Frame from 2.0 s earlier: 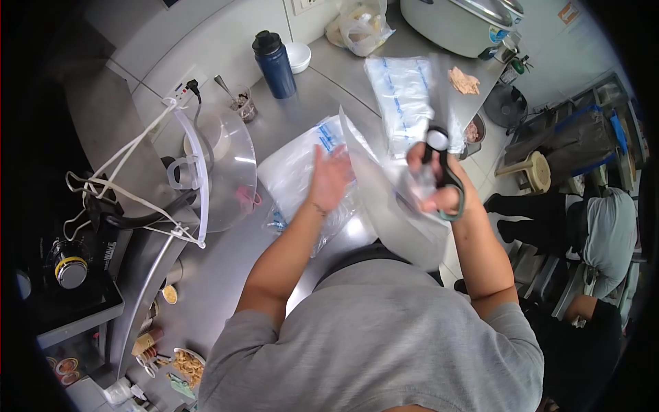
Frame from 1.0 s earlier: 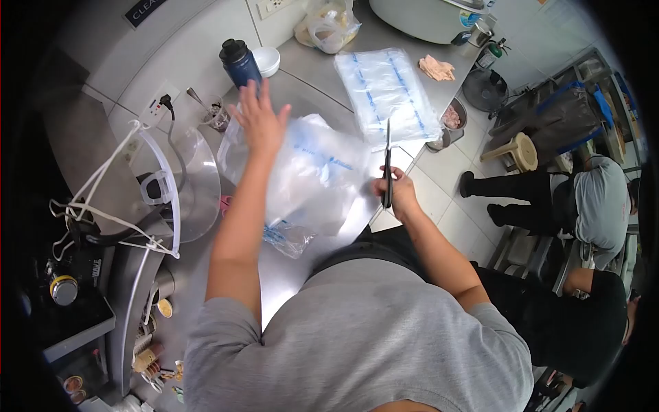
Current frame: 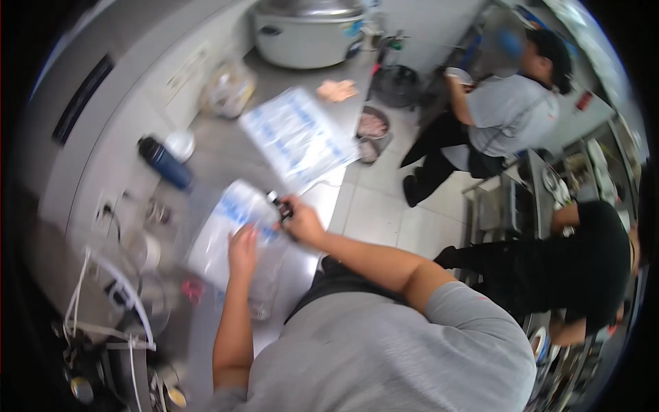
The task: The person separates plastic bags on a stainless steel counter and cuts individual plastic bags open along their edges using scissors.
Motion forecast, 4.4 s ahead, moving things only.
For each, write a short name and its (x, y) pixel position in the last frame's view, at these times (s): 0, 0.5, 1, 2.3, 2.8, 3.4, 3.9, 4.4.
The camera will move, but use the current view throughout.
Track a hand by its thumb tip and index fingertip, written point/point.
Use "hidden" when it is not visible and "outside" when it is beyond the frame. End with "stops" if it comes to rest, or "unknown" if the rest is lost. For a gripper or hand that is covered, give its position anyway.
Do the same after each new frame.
black-handled kitchen scissors: (274, 199) (267, 198) (268, 199) (326, 236) (316, 228) (314, 229) (308, 225) (308, 234)
clear plastic bag with blue print: (233, 243) (230, 238) (232, 237) (243, 236) (246, 244) stops
left hand: (253, 233)/(253, 227) (254, 238)/(250, 231) (292, 258)/(293, 254) (281, 222)/(280, 217) (308, 234)/(310, 234) (290, 218)/(296, 220) (293, 219)/(298, 221) (292, 228)/(297, 232)
right hand: (274, 225)/(284, 201) (285, 218)/(279, 198) (280, 223)/(278, 202) (345, 232)/(330, 256) (332, 228)/(322, 250) (332, 219)/(318, 253) (327, 223)/(311, 249) (332, 218)/(310, 256)

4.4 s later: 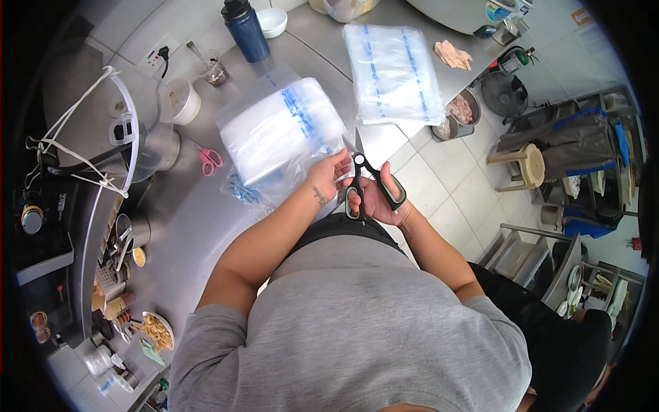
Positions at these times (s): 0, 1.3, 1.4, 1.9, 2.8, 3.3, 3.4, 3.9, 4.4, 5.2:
black-handled kitchen scissors: (359, 162) (380, 76) (385, 71) (414, 74) (376, 99) (376, 94) (375, 93) (383, 99) (383, 94) (377, 89)
clear plastic bag with blue print: (285, 139) (323, 127) (321, 130) (291, 116) (304, 110) (305, 114) (304, 111) (308, 110) stops
left hand: (344, 149)/(347, 155) (356, 184)/(353, 189) (352, 190)/(349, 193) (277, 184)/(263, 197) (315, 118)/(306, 120) (351, 98)/(347, 84) (348, 96)/(347, 91) (358, 92)/(355, 90) (361, 87)/(359, 86) (363, 92)/(363, 90)
right hand: (392, 161)/(348, 184) (392, 77)/(359, 85) (394, 72)/(363, 80) (406, 81)/(400, 82) (395, 93)/(372, 124) (390, 90)/(375, 117) (389, 88)/(376, 115) (388, 103)/(389, 118) (390, 99)/(391, 114) (393, 83)/(381, 113)

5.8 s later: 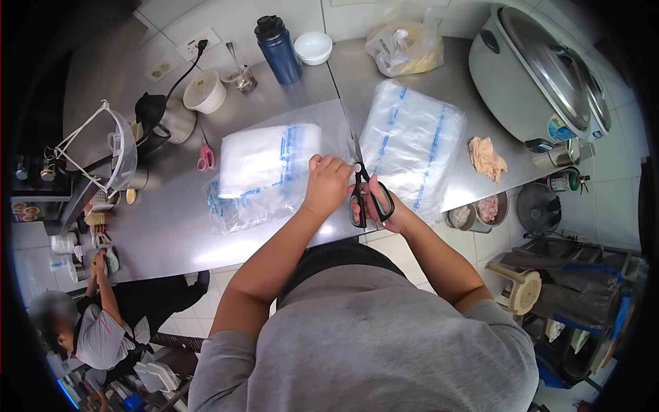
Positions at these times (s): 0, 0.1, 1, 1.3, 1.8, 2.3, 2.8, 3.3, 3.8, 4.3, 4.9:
black-handled kitchen scissors: (358, 170) (357, 168) (381, 142) (395, 125) (381, 142) (364, 181) (343, 186) (357, 235) (351, 210) (354, 201) (362, 186)
clear plastic bag with blue print: (291, 163) (291, 162) (323, 177) (338, 189) (311, 188) (289, 186) (282, 176) (283, 182) (291, 187) (295, 179) (308, 161)
left hand: (351, 174)/(351, 173) (347, 173)/(347, 172) (371, 210)/(374, 208) (379, 244)/(387, 229) (251, 192)/(251, 179) (248, 197)/(230, 176) (300, 217)/(299, 204) (305, 203)/(302, 201) (347, 226)/(351, 230) (333, 187)/(343, 192) (339, 204)/(340, 208)
right hand: (375, 174)/(349, 193) (374, 175)/(351, 193) (385, 143)/(365, 156) (377, 132)/(379, 131) (363, 158)/(373, 140) (339, 202)/(355, 189) (326, 205)/(341, 193) (383, 250)/(352, 254) (369, 219)/(349, 232) (377, 204)/(352, 224) (382, 198)/(350, 207)

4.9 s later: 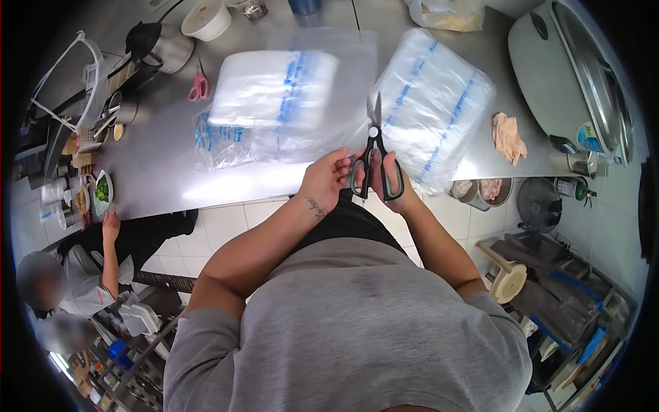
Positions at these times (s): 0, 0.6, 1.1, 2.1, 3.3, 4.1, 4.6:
black-handled kitchen scissors: (374, 134) (456, 79) (483, 97) (516, 104) (276, 77) stops
clear plastic bag with blue print: (314, 98) (379, 119) (414, 114) (432, 104) stops
peach cleaning cloth: (508, 138) (508, 138) (508, 138) (508, 138) (504, 131) (498, 19) (516, 101)
left hand: (343, 150)/(344, 154) (378, 189)/(375, 192) (424, 190)/(419, 191) (415, 180)/(410, 189) (279, 80)/(273, 57) (433, 115)/(427, 86) (432, 118)/(431, 88)
right hand: (396, 151)/(356, 155) (452, 73)/(434, 73) (470, 98)/(484, 98) (502, 122)/(517, 117) (506, 131)/(511, 126) (488, 16)/(491, 18) (516, 112)/(516, 102)

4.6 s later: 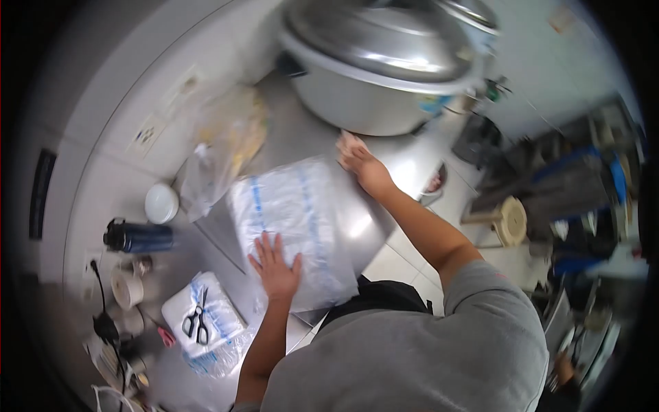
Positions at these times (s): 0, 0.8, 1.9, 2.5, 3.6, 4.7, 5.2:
peach cleaning cloth: (350, 148) (414, 157) (502, 105) (476, 73) (494, 194) (299, 176) (269, 148)
left hand: (299, 256)/(277, 236) (293, 264)/(277, 241) (447, 248)/(442, 238) (476, 261)/(467, 262) (496, 285)/(493, 288) (402, 360)/(391, 361) (323, 383)/(316, 379)
right hand: (356, 165)/(349, 154) (407, 175)/(404, 161) (513, 113)/(512, 105) (470, 86)/(467, 76) (487, 191)/(481, 192) (288, 173)/(273, 154) (285, 154)/(278, 146)

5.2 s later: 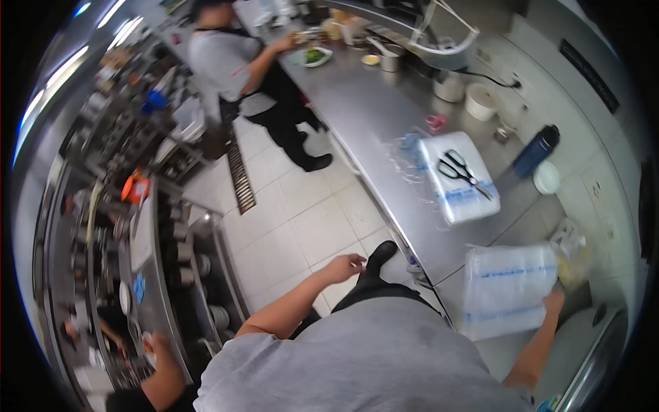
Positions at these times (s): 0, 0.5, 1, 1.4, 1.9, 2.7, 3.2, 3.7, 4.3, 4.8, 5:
black-handled kitchen scissors: (468, 178) (464, 172) (518, 218) (534, 215) (534, 215) (534, 215) (528, 218) (528, 220) (532, 211) (527, 211) (520, 220)
peach cleaning cloth: (558, 287) (518, 383) stops
clear plastic bag with blue print: hidden (465, 164) (465, 164) (461, 165) (438, 105) (452, 167) (459, 168) (461, 176) (470, 170) (461, 165) (460, 165)
left hand: (364, 270)/(364, 261) (439, 151)/(445, 144) (445, 155)/(451, 147) (445, 150)/(448, 144) (418, 103)/(434, 84) (482, 148)/(489, 133) (450, 223)/(466, 204) (460, 226)/(463, 217) (465, 214)/(459, 208) (465, 211)/(458, 203) (466, 210)/(458, 203)
right hand: (544, 295)/(550, 290) (463, 177)/(465, 165) (522, 220)/(524, 208) (479, 197)/(489, 185) (438, 135)/(443, 132) (474, 233)/(485, 238) (518, 212)/(526, 217) (519, 221)/(528, 221) (517, 210)/(527, 216) (525, 220)/(524, 219) (507, 239)/(506, 228)

